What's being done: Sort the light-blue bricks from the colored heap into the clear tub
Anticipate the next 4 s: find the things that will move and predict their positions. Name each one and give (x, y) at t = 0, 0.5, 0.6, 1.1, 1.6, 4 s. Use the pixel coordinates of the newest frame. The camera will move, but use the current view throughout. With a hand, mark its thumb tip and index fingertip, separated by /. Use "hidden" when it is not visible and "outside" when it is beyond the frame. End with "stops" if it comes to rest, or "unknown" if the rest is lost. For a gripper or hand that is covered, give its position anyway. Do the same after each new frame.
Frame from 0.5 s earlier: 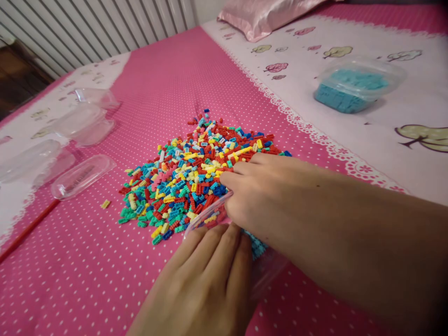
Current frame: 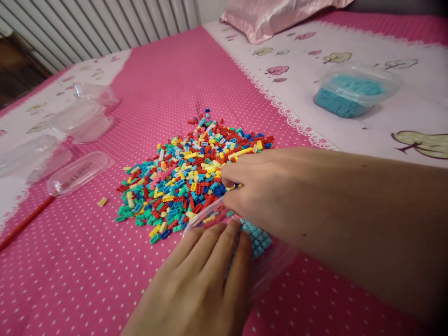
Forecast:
left hand: (249, 270)/(249, 235) (239, 265)/(248, 237) (239, 262)/(247, 237) (237, 268)/(248, 243) (232, 265)/(247, 241) (239, 266)/(248, 240)

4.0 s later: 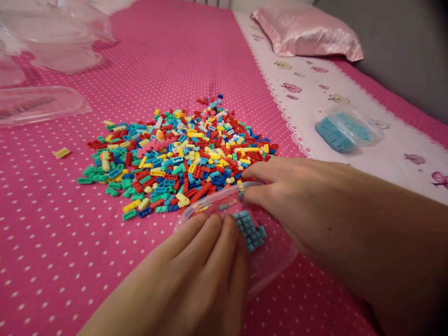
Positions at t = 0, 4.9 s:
clear tub with light-blue bricks: (245, 238) (232, 242)
left hand: (232, 262)/(242, 237) (129, 170)/(140, 175)
right hand: (263, 209)/(241, 204) (263, 188)/(256, 201)

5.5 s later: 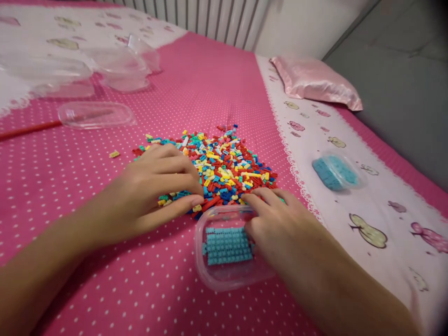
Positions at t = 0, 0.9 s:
right hand: (245, 223)/(250, 230) (244, 228)/(252, 239)

